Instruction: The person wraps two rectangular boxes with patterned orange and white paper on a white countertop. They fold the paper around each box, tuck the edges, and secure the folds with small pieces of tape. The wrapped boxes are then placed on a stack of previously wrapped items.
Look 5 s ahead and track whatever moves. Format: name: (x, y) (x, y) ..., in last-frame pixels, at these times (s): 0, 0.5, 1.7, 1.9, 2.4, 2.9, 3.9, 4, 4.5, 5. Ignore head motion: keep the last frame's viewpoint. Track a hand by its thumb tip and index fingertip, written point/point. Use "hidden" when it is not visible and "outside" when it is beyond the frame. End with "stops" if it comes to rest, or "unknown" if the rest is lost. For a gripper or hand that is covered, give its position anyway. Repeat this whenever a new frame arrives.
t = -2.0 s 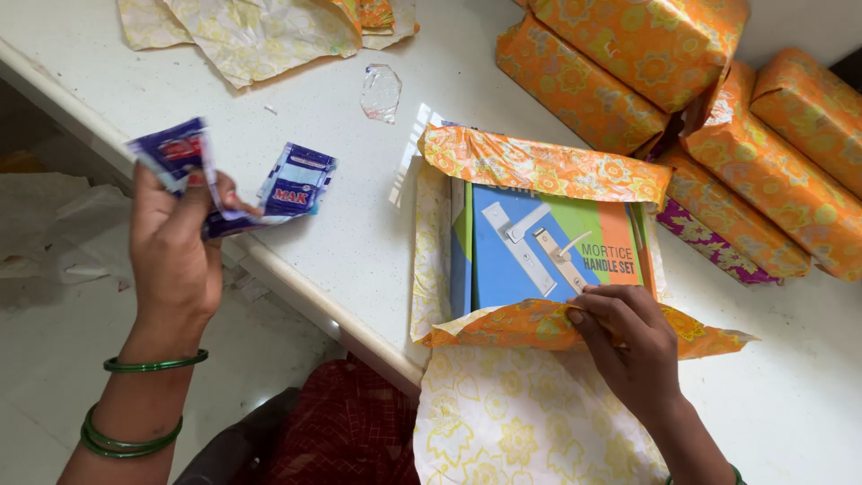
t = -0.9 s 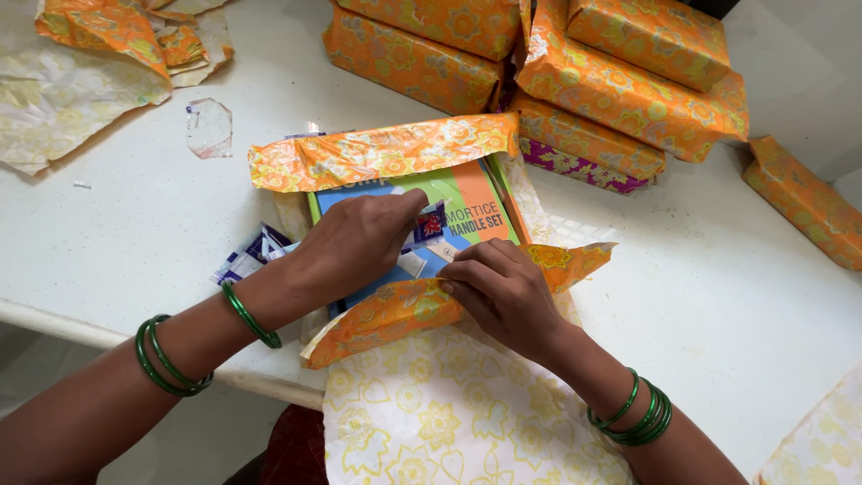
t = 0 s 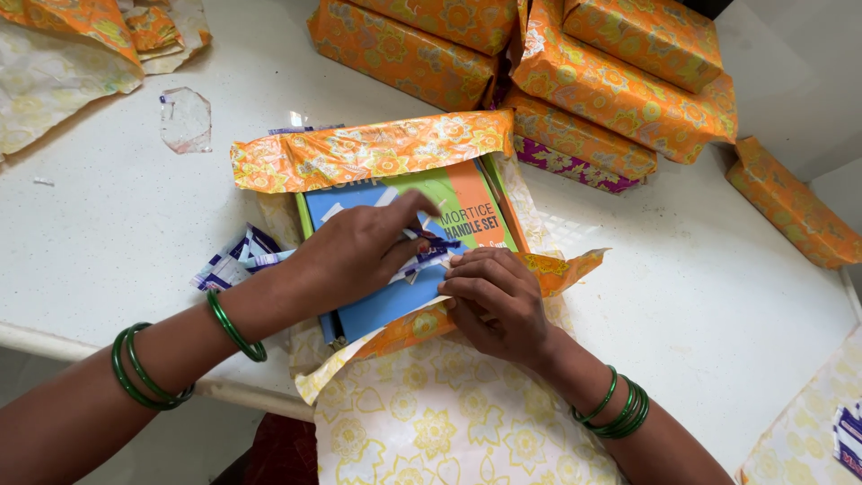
mortice handle set box: (404, 236) (402, 230) (404, 235) (404, 234) (409, 235) (410, 242) (404, 235) (406, 233) (402, 225) (396, 213)
long blue MAK sachet strip: (263, 259) (268, 248) (260, 267) (264, 271) (270, 257) (245, 275) (135, 311) stops
left hand: (423, 246)/(423, 216) (431, 262)/(432, 257) (413, 277)/(407, 271) (422, 281)/(416, 280) (406, 298)/(410, 289) (258, 237)/(257, 222) (403, 445)/(365, 315) (384, 396)/(357, 322) (343, 328)/(334, 312) (321, 336)/(353, 295)
right hand: (449, 296)/(445, 286) (449, 302)/(448, 290) (451, 300)/(449, 293) (449, 298)/(448, 291) (450, 298)/(449, 291) (449, 302)/(446, 286) (465, 311)/(475, 257) (489, 308)/(506, 253) (526, 262)/(527, 250) (506, 240)/(502, 234)

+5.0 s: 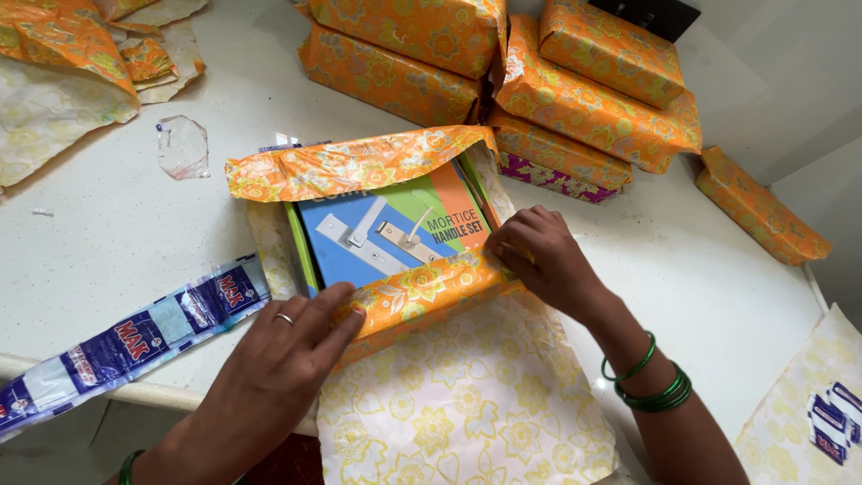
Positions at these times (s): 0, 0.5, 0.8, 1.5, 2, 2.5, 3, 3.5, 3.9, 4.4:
mortice handle set box: (391, 229) (386, 223) (395, 226) (449, 227) (468, 223) (485, 252) (495, 251) (503, 248) (499, 247) (498, 242)
orange floral wrapping paper: (361, 162) (358, 156) (363, 159) (398, 186) (406, 195) (418, 249) (428, 240) (438, 217) (438, 206) (439, 204)
pale yellow floral paper sheet: (461, 397) (461, 397) (461, 397) (577, 374) (623, 295) stops
left hand: (322, 354)/(353, 312) (342, 347)/(350, 308) (344, 346)/(353, 312) (519, 358)/(506, 326) (420, 157)/(429, 138) (451, 233)/(458, 200) (450, 239)/(443, 216) (425, 293)/(420, 267) (422, 321)/(420, 270) (431, 293)/(422, 278)
right hand: (497, 251)/(493, 246) (386, 370)/(394, 284) (470, 318)/(491, 240) (557, 244)/(546, 206) (553, 273)/(563, 232) (537, 281)/(537, 238) (548, 281)/(563, 252) (570, 359)/(566, 340) (562, 350)/(572, 334) (593, 376)/(563, 345)

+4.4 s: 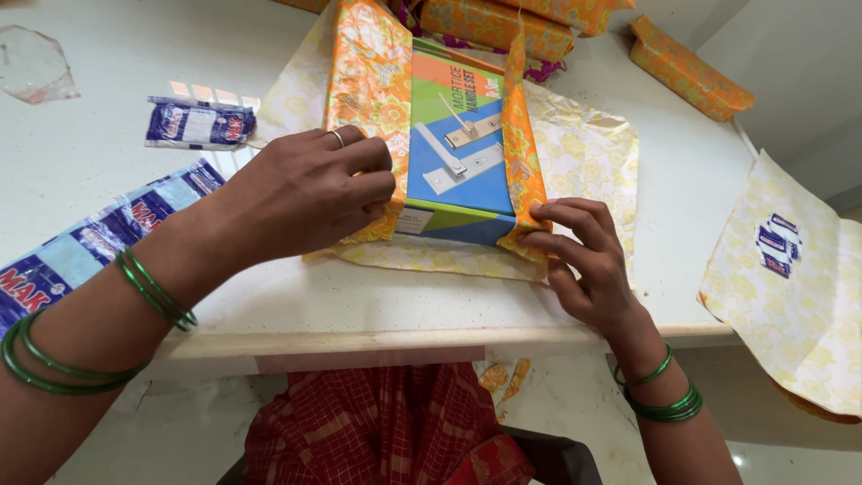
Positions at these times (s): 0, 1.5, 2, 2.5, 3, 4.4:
left hand: (382, 210)/(370, 195) (314, 252)/(370, 190) (317, 250)/(365, 197) (305, 240)/(346, 226) (328, 231)/(353, 223) (361, 228)/(359, 212)
right hand: (559, 262)/(527, 238) (554, 271)/(541, 239) (562, 273)/(543, 236) (555, 264)/(531, 245) (550, 267)/(532, 250) (530, 245)/(536, 243)

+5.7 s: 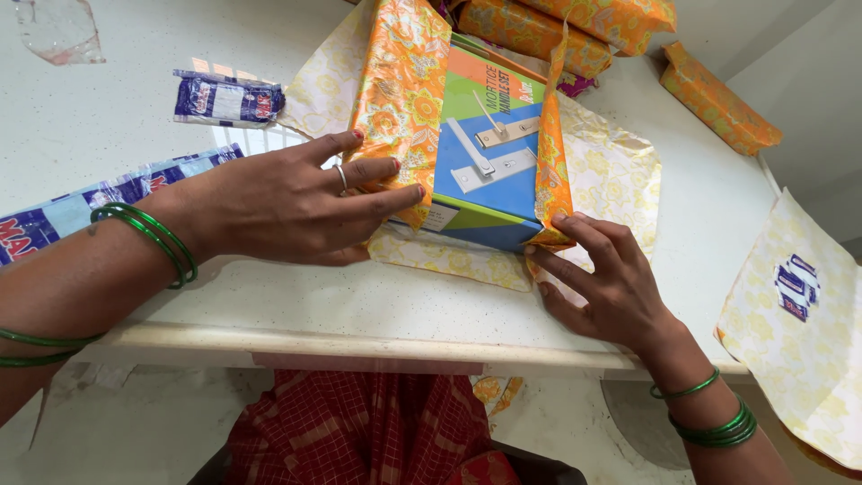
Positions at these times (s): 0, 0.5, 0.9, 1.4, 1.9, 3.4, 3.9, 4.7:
mortice handle set box: (474, 135) (477, 130) (476, 129) (475, 128) (474, 137) (469, 127) (477, 115) (524, 105)
orange floral wrapping paper: (403, 105) (408, 101) (407, 101) (406, 101) (405, 104) (403, 92) (404, 79) (440, 46)
left hand: (362, 253)/(379, 223) (367, 270)/(387, 236) (362, 237)/(365, 225) (372, 225)/(385, 217) (372, 223)/(382, 204) (360, 214)/(378, 204) (353, 202)/(384, 189) (406, 168)/(435, 151)
right hand: (544, 282)/(533, 254) (529, 283)/(531, 247) (527, 287)/(530, 244) (524, 291)/(531, 244) (495, 290)/(535, 252) (531, 248)/(534, 239) (531, 242)/(547, 221) (577, 222)/(625, 176)

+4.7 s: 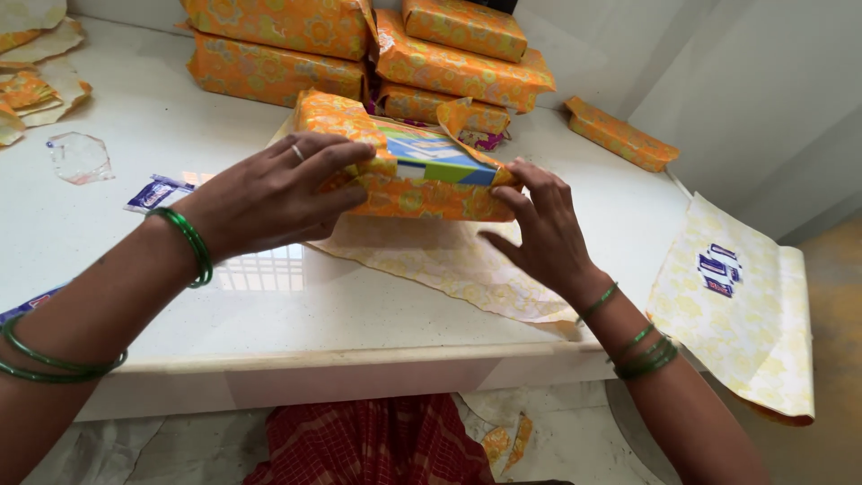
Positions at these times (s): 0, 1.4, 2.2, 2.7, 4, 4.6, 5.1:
mortice handle set box: (411, 155) (484, 181) (461, 183) (466, 178) (462, 166) stops
orange floral wrapping paper: (343, 128) (439, 194) (419, 201) (416, 191) (418, 168) (414, 155) (413, 155)
left hand: (335, 210)/(350, 193) (359, 123)/(358, 121) (384, 122)/(387, 121) (431, 184)/(428, 180) (429, 225)/(423, 216) (412, 210)/(415, 202) (417, 209)/(420, 195)
right hand: (485, 234)/(499, 190) (378, 125)/(390, 114) (393, 107)/(407, 75) (538, 189)/(535, 170) (527, 238)/(505, 209) (514, 217)/(529, 212) (522, 223)/(529, 215)

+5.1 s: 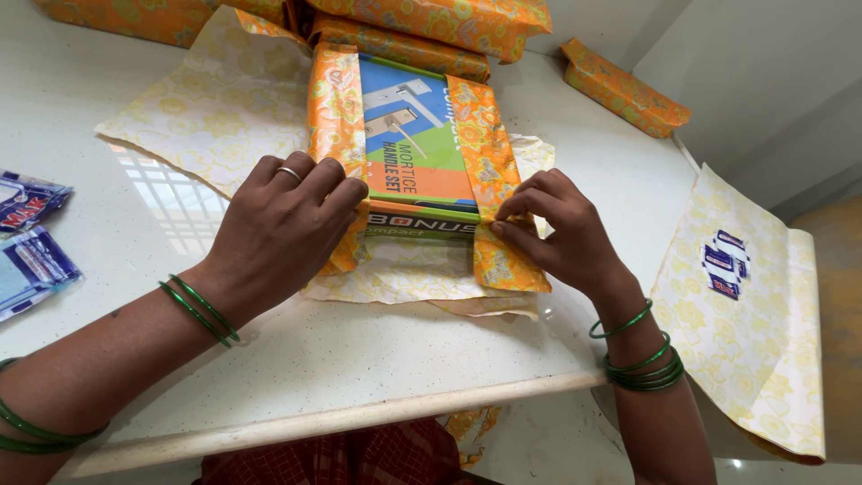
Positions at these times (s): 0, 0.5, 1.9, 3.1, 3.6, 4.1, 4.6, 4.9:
orange floral wrapping paper: (338, 128) (337, 129) (338, 141) (342, 156) stops
left hand: (347, 212)/(349, 193) (340, 212)/(340, 203) (338, 250)/(337, 237) (484, 259)/(506, 243) (489, 259)/(515, 236) (485, 266)/(511, 237) (483, 268)/(496, 250) (483, 270)/(506, 246)
right hand: (496, 227)/(507, 217) (517, 236)/(516, 226) (521, 262)/(507, 254) (550, 283)/(570, 224) (536, 306)/(576, 248) (541, 300)/(553, 254) (548, 319)/(560, 304) (529, 340)/(498, 303)

